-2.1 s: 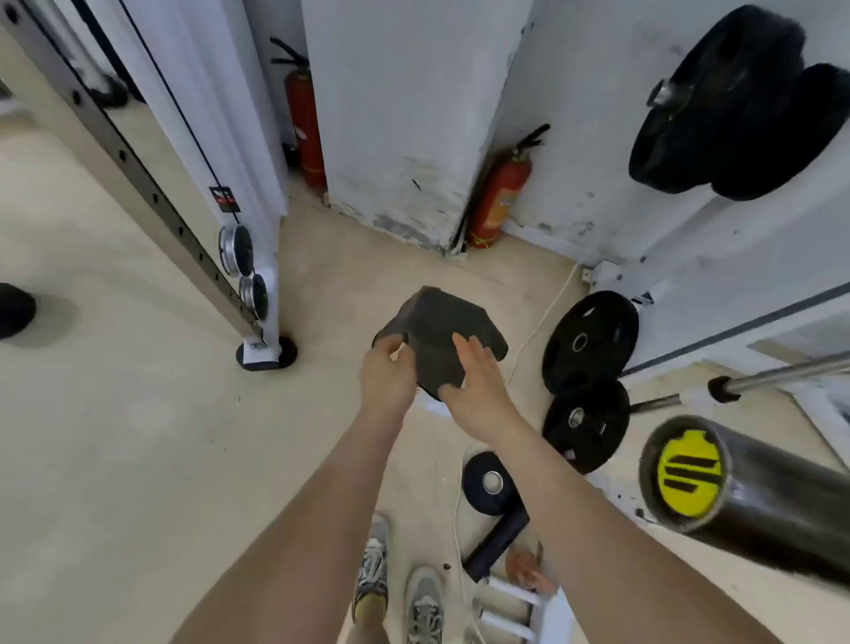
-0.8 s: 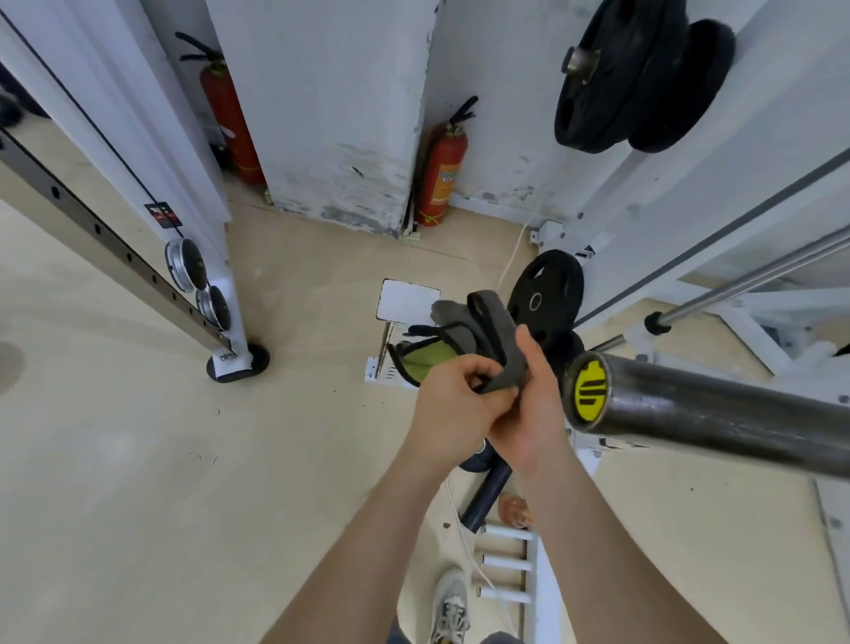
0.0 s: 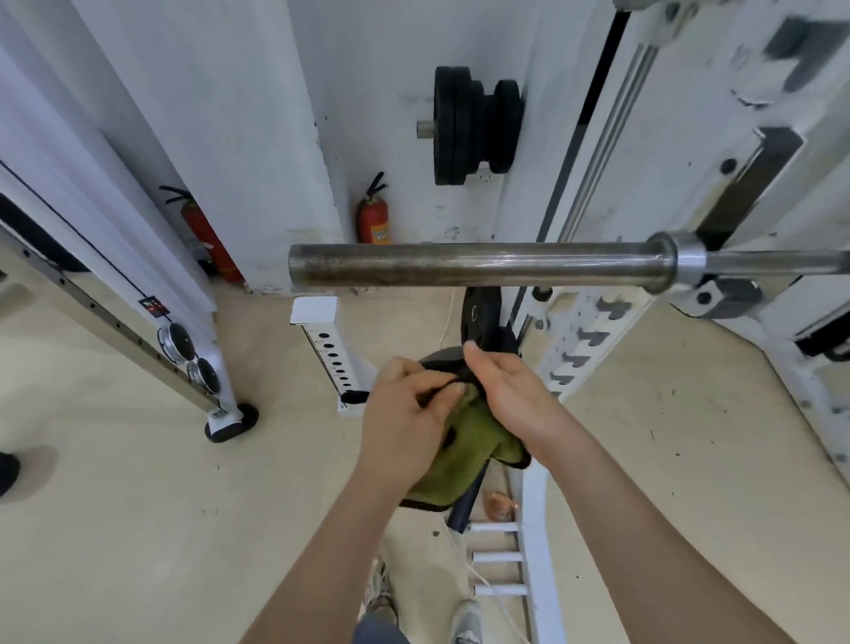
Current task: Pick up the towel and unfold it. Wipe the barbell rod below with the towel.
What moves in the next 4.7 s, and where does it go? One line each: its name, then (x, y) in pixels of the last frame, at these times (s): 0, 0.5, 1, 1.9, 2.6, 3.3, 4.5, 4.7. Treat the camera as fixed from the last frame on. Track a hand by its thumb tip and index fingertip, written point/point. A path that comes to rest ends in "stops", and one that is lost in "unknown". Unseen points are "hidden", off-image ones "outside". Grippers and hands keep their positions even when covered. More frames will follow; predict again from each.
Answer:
green and grey towel: (462, 438) (490, 450) (776, 614) outside outside outside outside outside
left hand: (454, 380)/(463, 375) (297, 360)/(308, 361) (799, 480)/(784, 471) outside outside outside outside outside
right hand: (463, 339)/(438, 374) (664, 363)/(646, 381) (820, 408)/(771, 403) outside outside outside outside outside

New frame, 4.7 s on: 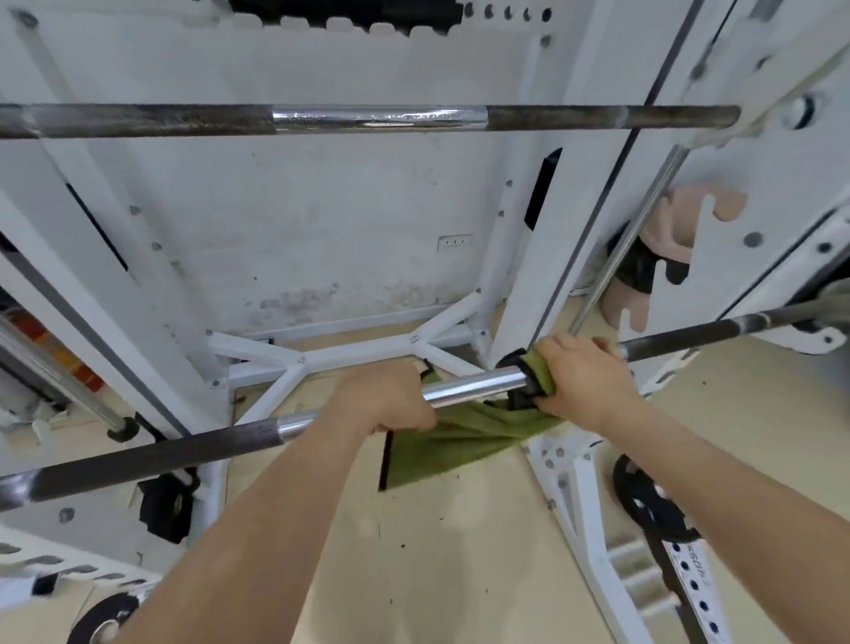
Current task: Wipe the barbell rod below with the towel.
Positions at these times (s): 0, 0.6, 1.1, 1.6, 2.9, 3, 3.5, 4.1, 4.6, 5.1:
green and grey towel: (471, 428) (509, 414) (508, 503) (658, 432) (331, 421) (317, 422) (259, 507) (275, 454) (198, 455) outside
left hand: (422, 418)/(408, 415) (414, 396)/(408, 404) (474, 414)/(463, 372) (609, 377)/(606, 336) (300, 441)/(299, 428) (285, 446)/(283, 427) (252, 469)/(236, 401) (227, 394)/(206, 385) outside outside
right hand: (525, 399)/(530, 361) (549, 377)/(567, 364) (501, 409)/(502, 368) (637, 378)/(624, 318) (405, 405)/(414, 401) (407, 401)/(419, 400) (230, 450)/(257, 442) (271, 352)/(271, 294) (68, 482)/(65, 467) outside

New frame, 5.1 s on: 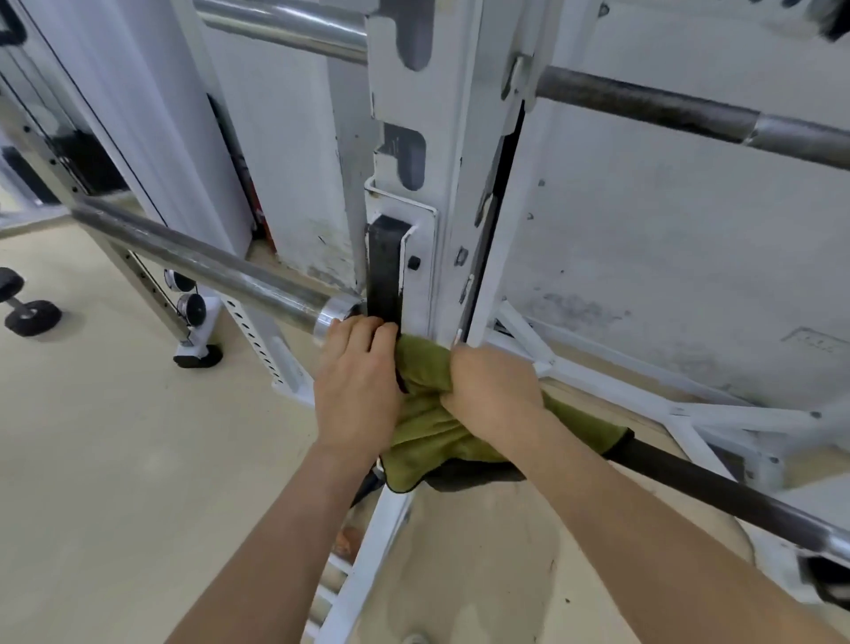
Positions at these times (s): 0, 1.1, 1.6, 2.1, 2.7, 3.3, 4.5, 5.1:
green and grey towel: (445, 425) outside outside outside outside outside hidden outside
left hand: (372, 371)/(383, 339) outside outside outside outside outside outside outside
right hand: (449, 379)/(456, 375) outside outside outside outside outside unknown

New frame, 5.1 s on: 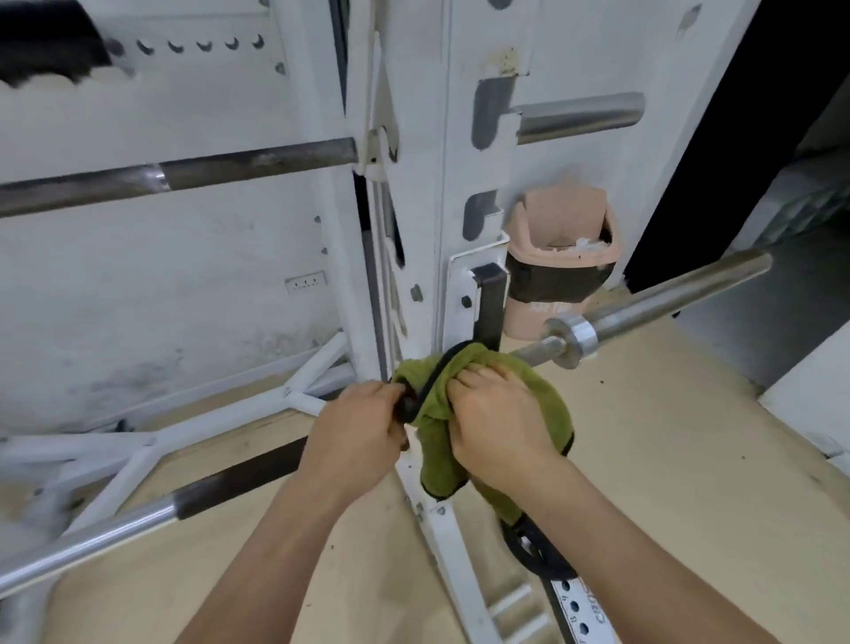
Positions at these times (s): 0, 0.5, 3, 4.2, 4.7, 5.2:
green and grey towel: (485, 405) (295, 471) outside (640, 370) (611, 344) (614, 350)
left hand: (396, 414)/(404, 411) (188, 496)/(214, 436) outside (596, 343)/(548, 282) (587, 364)/(556, 300) (583, 338)/(555, 311)
right hand: (448, 424)/(446, 415) (235, 523)/(234, 504) outside/(818, 286) (595, 314)/(583, 305) (593, 278)/(597, 293) (627, 349)/(602, 304)

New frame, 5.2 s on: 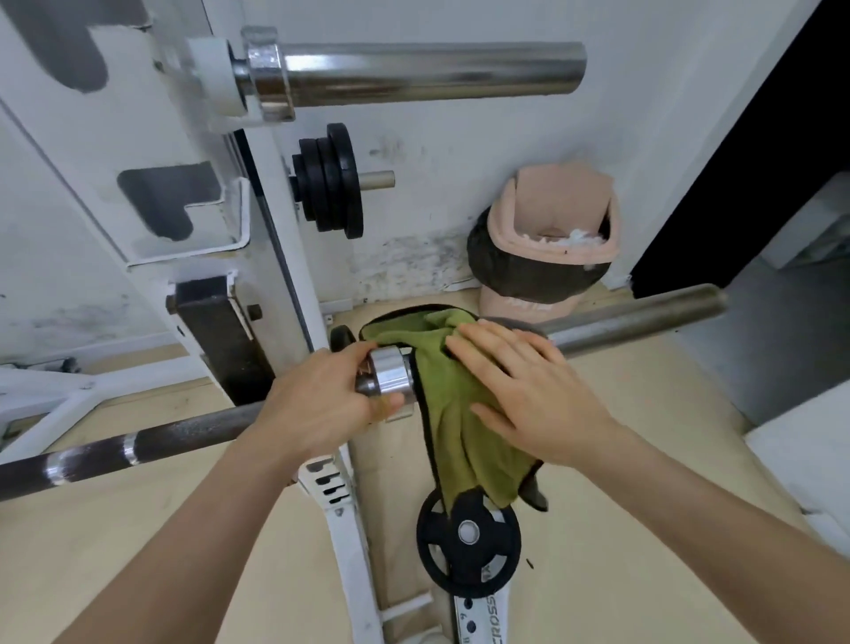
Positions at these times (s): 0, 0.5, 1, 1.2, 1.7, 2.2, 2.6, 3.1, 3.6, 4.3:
green and grey towel: (458, 405) (433, 422) (505, 390) (512, 404) (506, 401) (486, 395) (509, 388) (409, 415) (409, 369) (500, 374)
left hand: (405, 387)/(391, 341) (425, 405)/(399, 354) (425, 421)/(427, 391) (423, 387)/(399, 319) (417, 394)/(394, 335) (416, 364)/(395, 331) (388, 396)/(372, 324) (366, 413)/(352, 411) (352, 384)/(360, 337) (382, 364)/(393, 330)
right hand: (479, 406)/(456, 340) (451, 395)/(440, 349) (414, 416)/(411, 351) (488, 393)/(495, 314) (477, 417)/(460, 339) (476, 411)/(461, 343) (431, 401)/(408, 343) (357, 342)/(376, 366) (374, 221)/(404, 226) (482, 316)/(489, 349)

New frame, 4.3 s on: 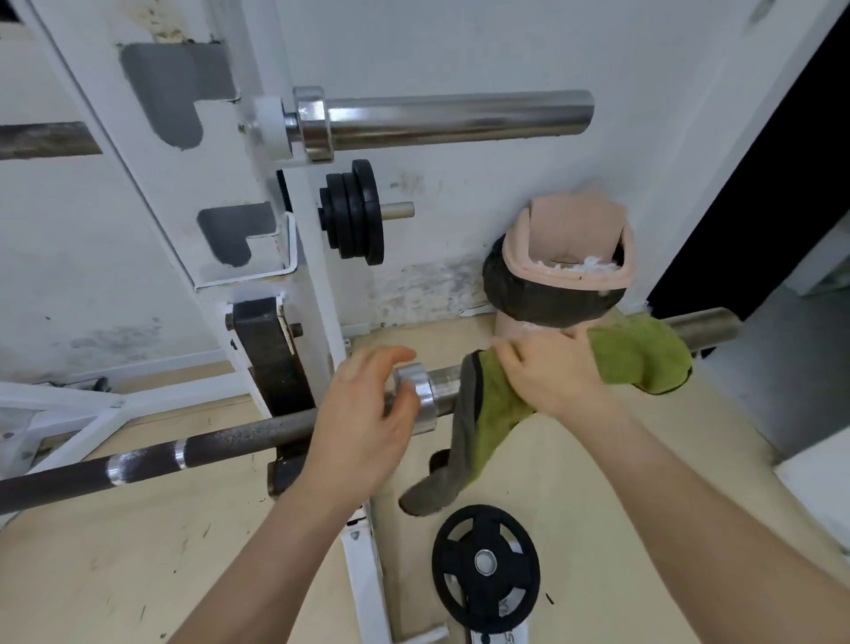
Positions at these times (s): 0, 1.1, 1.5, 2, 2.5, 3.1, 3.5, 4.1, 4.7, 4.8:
green and grey towel: (518, 392) (676, 345) (677, 377) (485, 412) (521, 416) (474, 448) (466, 374) (560, 392) (502, 402) (518, 389)
left hand: (409, 378)/(419, 347) (609, 366)/(587, 326) (582, 366)/(567, 338) (452, 350)/(436, 388) (441, 361)/(447, 347) (421, 361)/(413, 382) (427, 369)/(426, 380) (452, 357)/(436, 389) (470, 342)/(444, 367) (465, 360)/(436, 385)
right hand: (501, 336)/(507, 368) (732, 328)/(667, 325) (755, 368)/(720, 354) (548, 367)/(503, 348) (595, 360)/(552, 340) (453, 389)/(476, 297) (476, 424)/(488, 353) (543, 404)/(540, 357) (492, 417)/(487, 374) (535, 405)/(529, 362)

